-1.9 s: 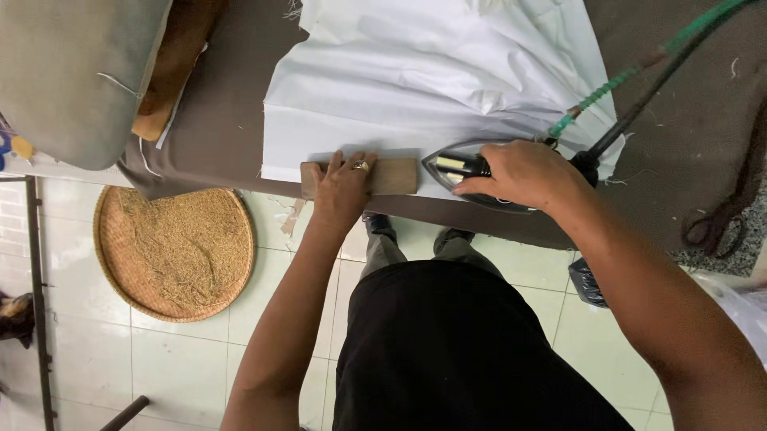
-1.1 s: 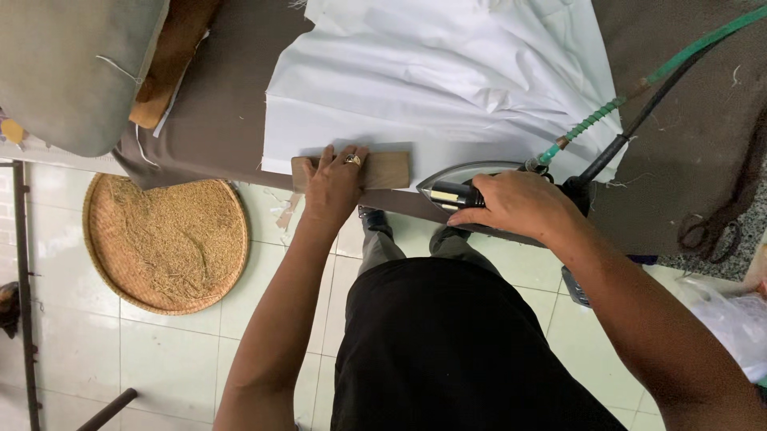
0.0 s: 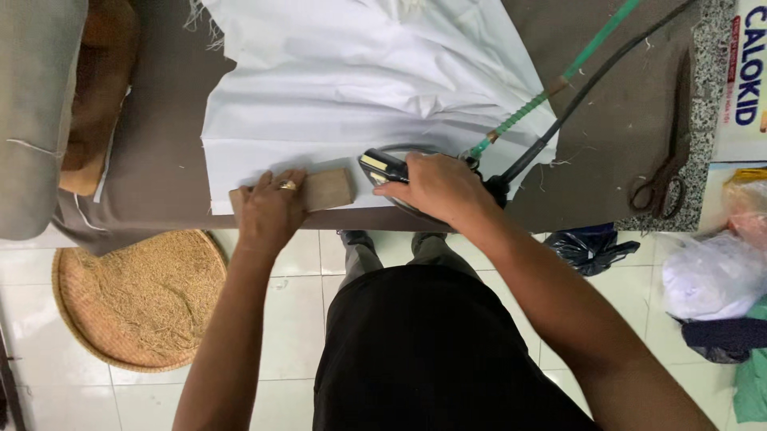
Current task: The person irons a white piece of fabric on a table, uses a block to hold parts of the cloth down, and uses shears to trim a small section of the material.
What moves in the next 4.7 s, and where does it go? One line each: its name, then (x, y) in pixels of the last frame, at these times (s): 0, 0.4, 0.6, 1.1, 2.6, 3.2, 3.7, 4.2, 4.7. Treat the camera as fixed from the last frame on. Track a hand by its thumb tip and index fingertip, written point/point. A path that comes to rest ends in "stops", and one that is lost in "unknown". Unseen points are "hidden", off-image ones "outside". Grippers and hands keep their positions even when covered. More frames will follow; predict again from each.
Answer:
black and silver steam iron: (429, 186) (471, 185) (489, 189) (521, 197) (572, 228) (607, 248) (579, 244) (540, 228) (548, 213)
rectangular wooden block: (292, 194) (335, 194) (354, 194) (384, 192) (438, 191) (470, 190) (404, 194) (391, 195) (391, 194)
left hand: (302, 210)/(304, 175) (341, 214)/(352, 175) (361, 216)/(372, 176) (390, 213)/(402, 171) (442, 214)/(455, 169) (472, 214)/(487, 169) (412, 214)/(415, 170) (398, 216)/(404, 172) (400, 216)/(405, 171)
right hand: (379, 189)/(416, 176) (433, 194)/(459, 176) (455, 194)/(484, 179) (494, 188)/(520, 177) (548, 200)/(570, 209) (590, 209)/(604, 232) (542, 239)/(576, 237) (507, 220)/(537, 217) (526, 194)/(552, 189)

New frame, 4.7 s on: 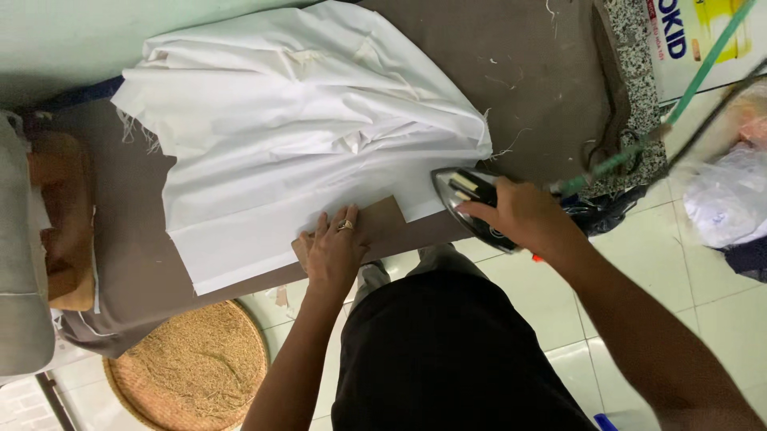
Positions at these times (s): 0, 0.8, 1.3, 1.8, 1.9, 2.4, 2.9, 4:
black and silver steam iron: (494, 212) (414, 197) (406, 193) (431, 193) (434, 192) (430, 200) (359, 226) (449, 204)
rectangular wooden block: (349, 232) (307, 248) (304, 249) (303, 251) (304, 251) (269, 254) (247, 258) (343, 233)
left hand: (364, 250)/(354, 207) (318, 266)/(308, 224) (317, 268)/(308, 225) (316, 269)/(307, 226) (316, 269)/(307, 226) (281, 271)/(263, 234) (262, 275)/(237, 238) (358, 254)/(352, 209)
right hand: (464, 202)/(494, 185) (368, 224)/(394, 194) (369, 231)/(401, 199) (391, 219)/(420, 189) (395, 216)/(424, 189) (399, 217)/(426, 183) (319, 271)/(344, 233) (414, 211)/(443, 182)

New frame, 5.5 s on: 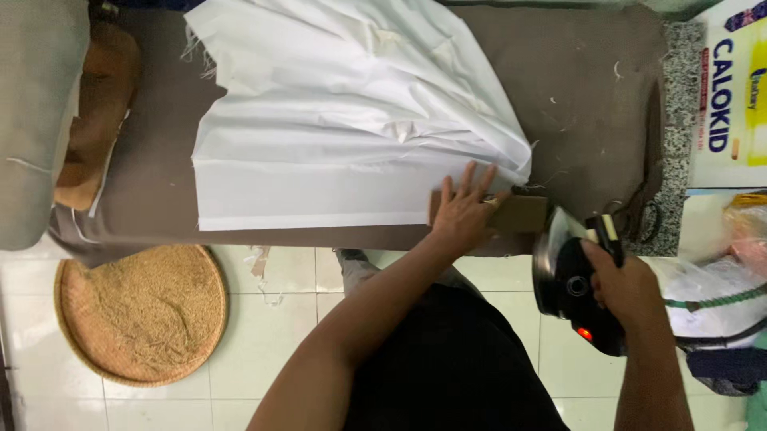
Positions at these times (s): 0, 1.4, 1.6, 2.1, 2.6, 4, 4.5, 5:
black and silver steam iron: (581, 281) (450, 194) (435, 190) (421, 194) (431, 209) (485, 209) (427, 210) (329, 218)
rectangular wooden block: (489, 212) (305, 198) (291, 201) (289, 202) (288, 204) (350, 216) (261, 216) (238, 207)
left hand: (495, 237)/(509, 190) (322, 220)/(302, 175) (311, 221)/(288, 177) (311, 219)/(286, 177) (309, 222)/(286, 178) (360, 242)/(368, 197) (278, 240)/(265, 193) (258, 226)/(224, 187)
right hand: (586, 243)/(592, 283) (416, 194)/(449, 177) (396, 191)/(434, 180) (382, 197)/(420, 185) (399, 220)/(431, 201) (450, 202)/(481, 193) (376, 238)/(406, 213) (280, 253)/(316, 231)

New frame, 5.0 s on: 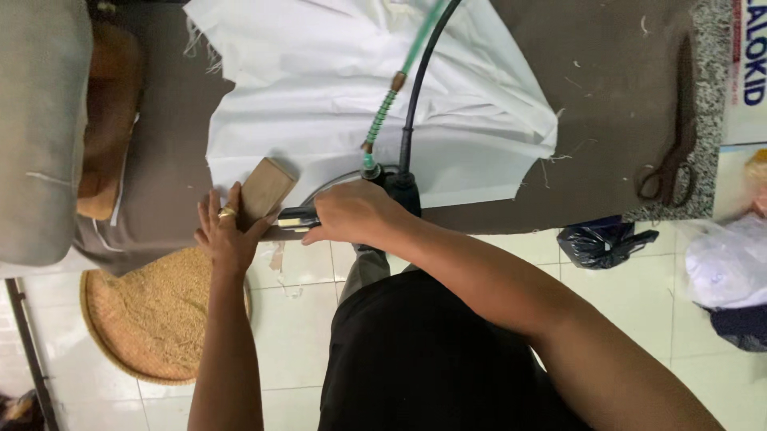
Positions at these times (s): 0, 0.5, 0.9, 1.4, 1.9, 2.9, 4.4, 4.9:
black and silver steam iron: (350, 206) (435, 179) (487, 174) (555, 210) (600, 209) (629, 58) (648, 78) (648, 78)
rectangular wooden block: (254, 204) (294, 212) (358, 204) (429, 199) (484, 197) (516, 186) (238, 217) (330, 191)
left hand: (276, 221)/(238, 184) (307, 235)/(294, 186) (369, 230)/(374, 182) (440, 223)/(448, 176) (492, 215)/(501, 168) (527, 212)/(524, 181) (204, 239)/(174, 220) (258, 204)/(221, 174)
right hand: (304, 246)/(337, 221) (386, 195)/(415, 176) (451, 178)/(481, 166) (535, 181)/(562, 187) (605, 172)/(642, 177) (623, 82)/(642, 62) (215, 248)/(201, 209) (306, 216)/(295, 177)

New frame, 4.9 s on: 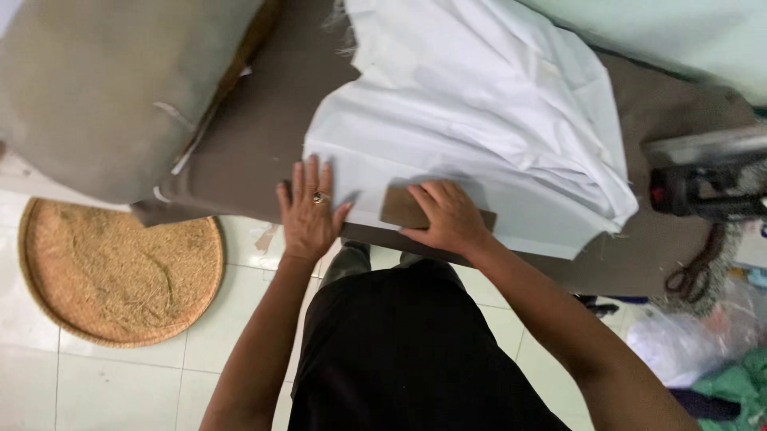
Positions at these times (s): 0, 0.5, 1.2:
rectangular wooden block: (439, 213) (568, 229) (552, 226)
left hand: (354, 201)/(329, 162) (368, 205)/(337, 164) (314, 167)/(281, 153)
right hand: (403, 228)/(409, 189) (537, 237)/(574, 212) (526, 238)/(550, 203)

